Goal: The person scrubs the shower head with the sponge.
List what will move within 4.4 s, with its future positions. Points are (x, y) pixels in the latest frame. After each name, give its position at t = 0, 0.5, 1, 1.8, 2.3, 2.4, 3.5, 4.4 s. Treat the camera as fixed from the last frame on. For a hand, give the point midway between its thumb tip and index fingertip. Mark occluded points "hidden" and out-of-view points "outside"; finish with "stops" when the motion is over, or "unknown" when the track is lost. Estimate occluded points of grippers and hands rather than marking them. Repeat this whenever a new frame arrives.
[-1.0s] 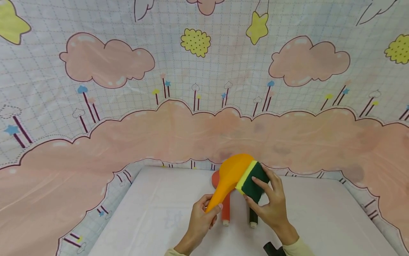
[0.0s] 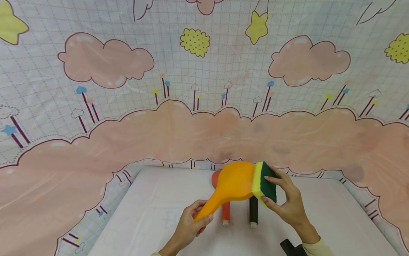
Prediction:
orange shower head: (229, 186) (230, 188) (229, 179) (230, 176) (230, 176) (230, 176) (233, 176) (233, 169)
green and yellow sponge: (264, 182) (266, 181) (257, 185) (251, 186) (253, 181) (253, 182) (250, 184) (240, 193)
left hand: (208, 210) (209, 211) (213, 202) (216, 198) (216, 197) (216, 198) (222, 201) (220, 192)
right hand: (259, 188) (260, 187) (249, 191) (243, 192) (245, 187) (244, 187) (240, 190) (230, 202)

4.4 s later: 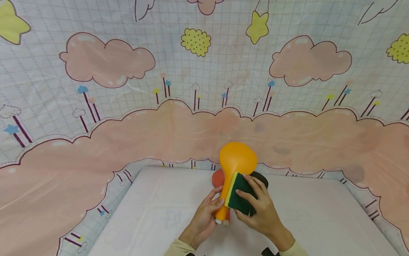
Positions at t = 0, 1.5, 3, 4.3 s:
green and yellow sponge: (241, 193) (244, 186) (236, 202) (237, 201)
right hand: (231, 201) (234, 194) (225, 212) (227, 210)

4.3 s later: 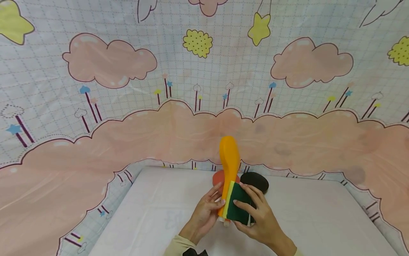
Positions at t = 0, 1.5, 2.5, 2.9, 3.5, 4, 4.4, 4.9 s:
orange shower head: (230, 168) (233, 171) (235, 171) (237, 173) (239, 177) (239, 179) (238, 180) (236, 182)
green and yellow sponge: (238, 202) (237, 204) (241, 201) (244, 199) (252, 186) (261, 177) (266, 172) (261, 179)
left hand: (221, 190) (222, 190) (223, 192) (224, 194) (227, 198) (227, 201) (224, 202) (222, 203)
right hand: (228, 212) (227, 213) (230, 210) (233, 208) (244, 194) (253, 185) (259, 180) (253, 186)

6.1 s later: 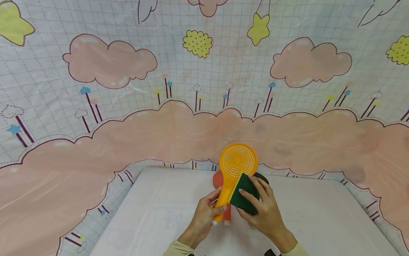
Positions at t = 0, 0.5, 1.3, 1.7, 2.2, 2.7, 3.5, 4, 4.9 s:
orange shower head: (233, 173) (234, 172) (237, 176) (239, 177) (239, 180) (240, 182) (239, 188) (239, 189) (239, 192)
green and yellow sponge: (245, 193) (243, 195) (260, 181) (254, 185) (261, 179) (258, 182) (259, 181) (254, 184) (253, 180)
left hand: (221, 195) (221, 196) (223, 200) (225, 200) (224, 203) (225, 204) (226, 209) stops
right hand: (234, 200) (233, 202) (250, 187) (244, 192) (252, 185) (248, 188) (249, 188) (246, 190) (245, 186)

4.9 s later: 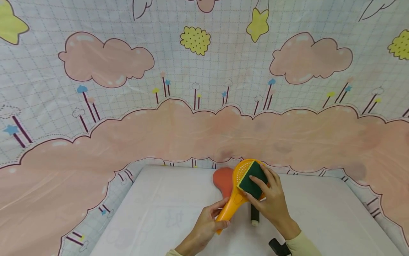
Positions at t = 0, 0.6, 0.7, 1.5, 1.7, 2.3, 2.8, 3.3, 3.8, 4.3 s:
orange shower head: (238, 191) (241, 193) (241, 193) (242, 197) (242, 198) (239, 200) (237, 192) (239, 182) stops
green and yellow sponge: (252, 179) (257, 175) (257, 175) (252, 175) (253, 174) (245, 182) (245, 188) (243, 193) (257, 185) (256, 185)
right hand: (244, 185) (248, 181) (248, 181) (244, 180) (244, 179) (236, 189) (235, 195) (234, 200) (247, 191) (247, 190)

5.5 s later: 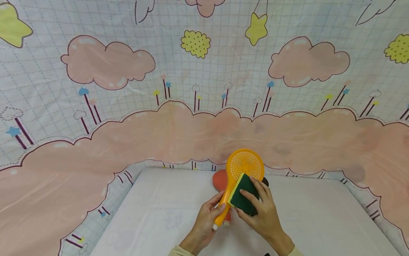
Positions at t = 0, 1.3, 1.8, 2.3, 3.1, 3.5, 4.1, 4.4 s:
orange shower head: (237, 177) (236, 176) (233, 175) (228, 173) (231, 175) stops
green and yellow sponge: (243, 193) (240, 201) (235, 208) (232, 212) (242, 194) (242, 203) (238, 211) (236, 211)
right hand: (233, 200) (229, 209) (225, 218) (222, 221) (230, 202) (229, 211) (228, 221) (227, 220)

